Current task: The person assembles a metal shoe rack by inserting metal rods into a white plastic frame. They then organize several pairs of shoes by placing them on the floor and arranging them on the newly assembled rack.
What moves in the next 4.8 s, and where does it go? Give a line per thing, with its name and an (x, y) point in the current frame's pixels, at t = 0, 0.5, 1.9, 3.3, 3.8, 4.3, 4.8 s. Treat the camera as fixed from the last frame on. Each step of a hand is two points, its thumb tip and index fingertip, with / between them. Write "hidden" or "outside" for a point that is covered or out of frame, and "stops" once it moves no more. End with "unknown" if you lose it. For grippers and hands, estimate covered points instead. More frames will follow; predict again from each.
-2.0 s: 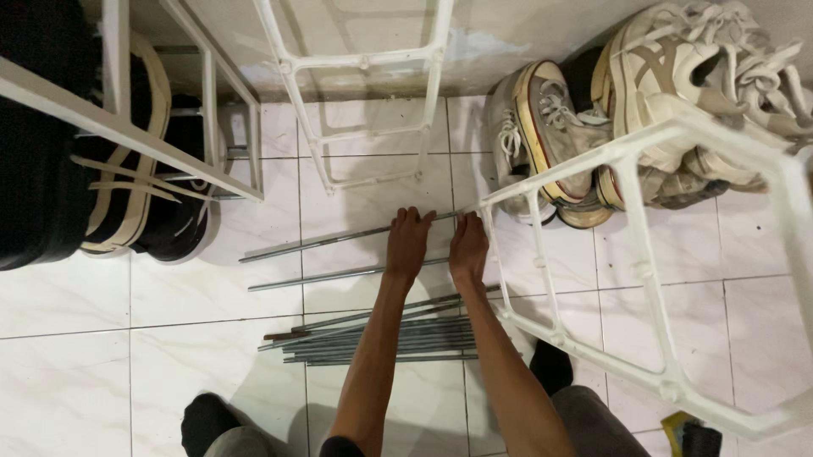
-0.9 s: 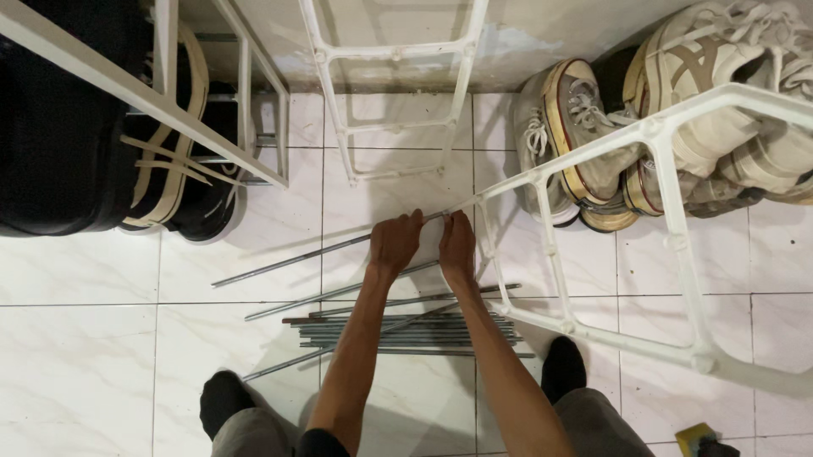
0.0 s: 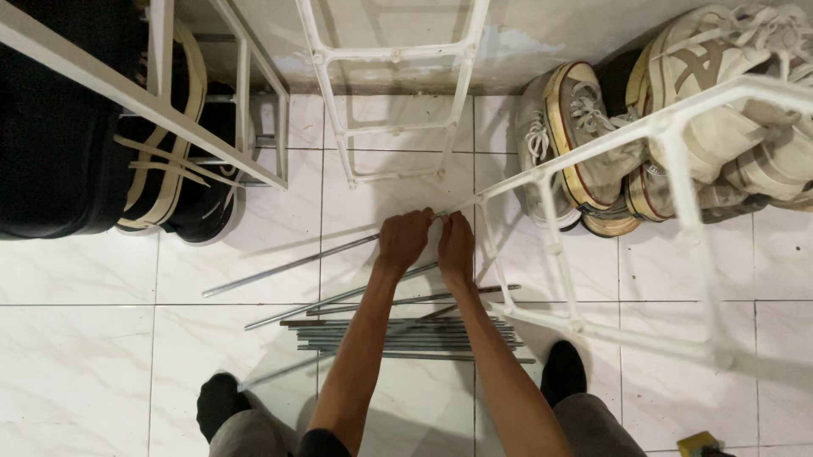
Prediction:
white plastic rack side frame: (658, 239) (659, 238) (622, 199) (651, 230) (643, 225) (626, 252) (676, 257)
thin gray metal rod: (323, 254) (320, 249) (276, 259) (285, 254) (296, 249) (328, 239) (342, 228)
thin gray metal rod: (346, 296) (346, 294) (298, 311) (305, 309) (313, 306) (319, 289) (324, 285)
thin gray metal rod: (351, 347) (349, 343) (314, 365) (313, 368) (315, 359) (351, 337) (355, 328)
left hand: (428, 220)/(426, 220) (431, 221)/(431, 214) (391, 219)/(390, 216) (398, 221)/(395, 219) (402, 219)/(400, 216) (417, 259)/(415, 249) (422, 263)/(420, 259)
right hand: (448, 217)/(441, 223) (448, 217)/(443, 217) (405, 213)/(405, 222) (415, 215)/(414, 224) (418, 216)/(422, 227) (437, 208)/(438, 219) (460, 211)/(460, 224)

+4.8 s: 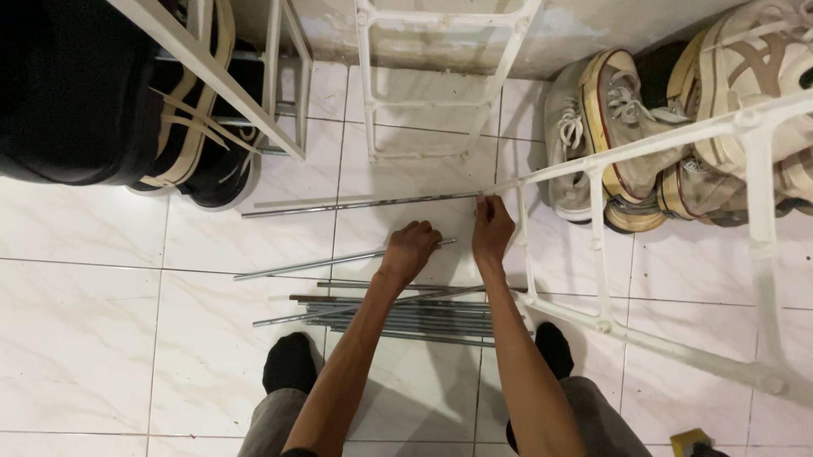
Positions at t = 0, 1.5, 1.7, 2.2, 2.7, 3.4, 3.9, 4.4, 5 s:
white plastic rack side frame: (699, 251) (731, 290) (720, 319) (745, 297) (711, 287) (718, 272) (715, 274) (723, 205) (697, 136)
thin gray metal rod: (361, 204) (379, 206) (385, 218) (377, 233) (382, 233) (392, 252) (398, 259) stops
thin gray metal rod: (346, 259) (396, 275) stops
thin gray metal rod: (368, 306) (379, 321) (390, 321) (388, 324) (387, 327) (389, 309) (386, 301) (367, 294) (358, 267)
left hand: (438, 246)/(436, 242) (470, 210)/(479, 203) (473, 212)/(483, 204) (465, 210)/(466, 211) (474, 235)/(471, 231) (457, 263)/(458, 262) (471, 288)/(466, 282) (457, 284)/(458, 282) (451, 273)/(449, 272)
right hand: (481, 195)/(479, 209) (496, 206)/(489, 207) (500, 207)/(497, 200) (522, 218)/(512, 225) (508, 209)/(501, 217) (512, 208)/(510, 203) (509, 205)/(504, 206) (475, 238)/(493, 215) (488, 283)/(501, 279)

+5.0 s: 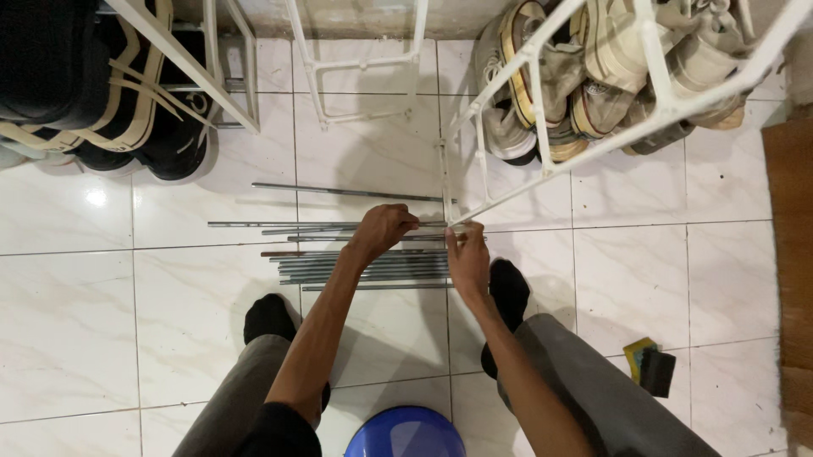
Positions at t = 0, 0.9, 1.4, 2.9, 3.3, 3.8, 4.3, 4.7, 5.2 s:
white plastic rack side frame: (610, 70) (611, 34) (581, 36) (600, 41) (635, 73) (627, 45) (603, 49) (621, 49) (625, 85)
thin gray metal rod: (328, 225) (324, 209) (330, 214) (329, 222) (325, 219) (324, 217) (328, 231) (325, 205) (333, 222)
left hand: (415, 224)/(414, 225) (429, 214)/(437, 215) (440, 214)/(438, 218) (441, 210)/(431, 215) (436, 212)/(433, 210) (429, 213)/(426, 208) (435, 215)/(419, 225) (434, 211)/(433, 207) (438, 212)/(425, 213)
right hand: (449, 228)/(462, 227) (451, 198)/(445, 211) (453, 202)/(445, 218) (452, 194)/(444, 214) (458, 192)/(446, 214) (456, 191)/(445, 212) (450, 197)/(447, 230) (459, 191)/(448, 220) (455, 197)/(448, 214)

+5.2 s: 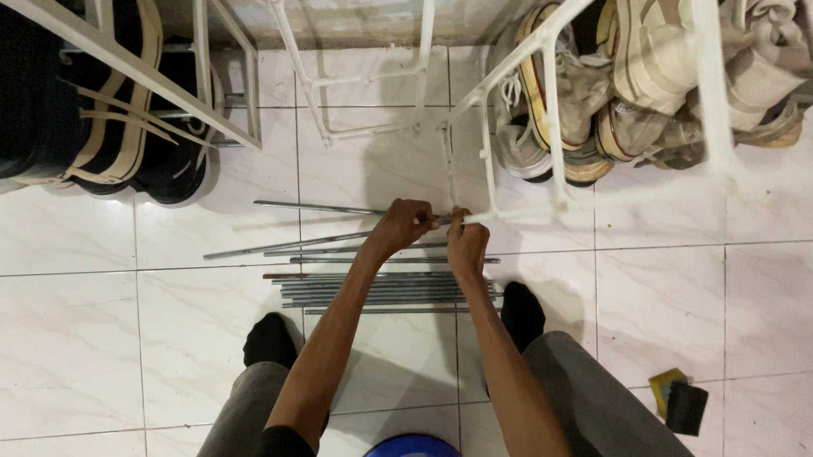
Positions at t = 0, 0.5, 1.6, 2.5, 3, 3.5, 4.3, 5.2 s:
white plastic rack side frame: (642, 89) (660, 62) (635, 79) (634, 115) (423, 38) (347, 17) (360, 9) (367, 52)
thin gray metal rod: (328, 239) (322, 216) (341, 239) (352, 248) stops
left hand: (438, 225)/(425, 226) (444, 224)/(436, 222) (444, 219)/(432, 219) (408, 217)/(408, 210) (334, 162)/(319, 140) (313, 152)/(306, 138) (311, 142)/(296, 115) (349, 207)/(330, 180)
right hand: (456, 209)/(449, 226) (464, 207)/(456, 239) (475, 207)/(468, 222) (465, 214)/(465, 217) (418, 202)/(421, 211) (408, 169)/(417, 176) (402, 165)/(413, 149) (387, 210)/(407, 178)

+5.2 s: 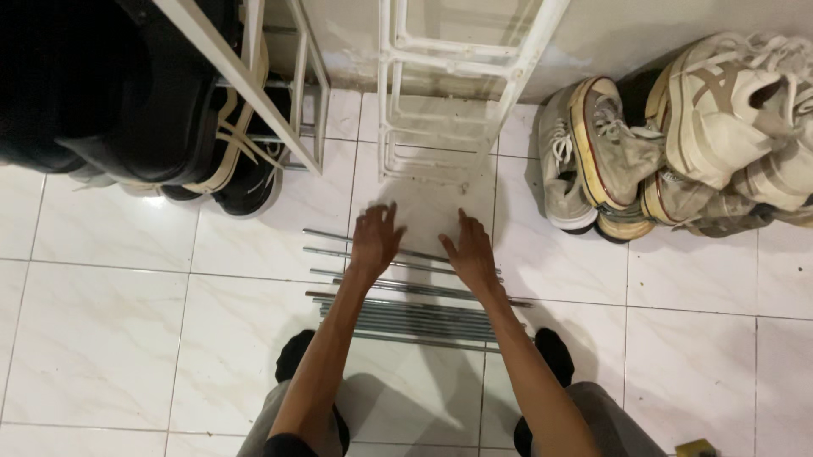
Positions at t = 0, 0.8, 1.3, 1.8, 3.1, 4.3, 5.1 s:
bundle of gray metal rods: (414, 319) (425, 302) (427, 297) (426, 288) (424, 264) (428, 260) (427, 267)
left hand: (404, 229)/(391, 202) (415, 330)/(423, 271) (417, 324)/(421, 272) (416, 322)/(420, 266) (345, 245)/(317, 237) (408, 285)/(386, 234) (400, 285)/(394, 246)
right hand: (441, 236)/(463, 209) (430, 342)/(440, 276) (436, 332)/(443, 273) (438, 325)/(444, 261) (507, 259)/(532, 254) (490, 245)/(513, 235) (428, 291)/(442, 248)

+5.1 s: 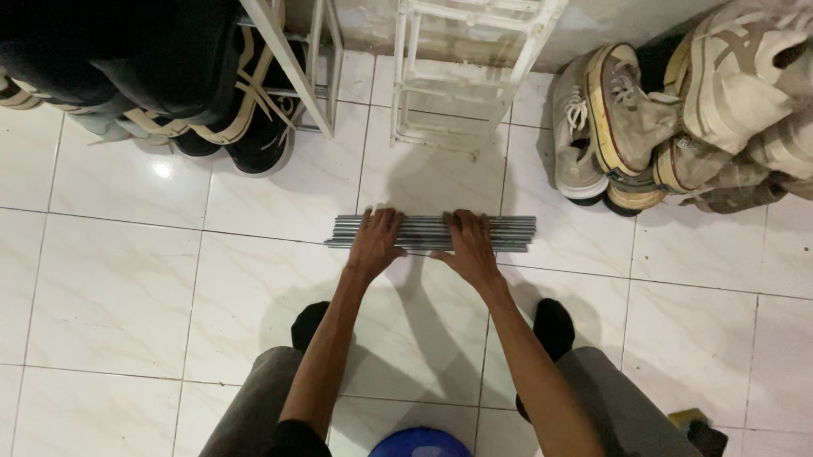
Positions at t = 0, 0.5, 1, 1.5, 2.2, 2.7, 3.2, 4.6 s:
bundle of gray metal rods: (432, 234) (432, 229) (446, 230) (428, 235) (430, 220) (432, 228) (426, 224) (275, 364)
left hand: (405, 251)/(400, 213) (403, 236)/(400, 206) (382, 213)/(384, 194) (344, 206)/(344, 186) (353, 255)/(354, 187) (350, 246)/(353, 202) (351, 235)/(345, 198) outside
right hand: (432, 257)/(447, 213) (412, 245)/(422, 208) (402, 220)/(414, 194) (386, 209)/(401, 190) (365, 214)/(381, 182) (362, 218)/(376, 198) (352, 212)/(366, 194) (29, 84)/outside

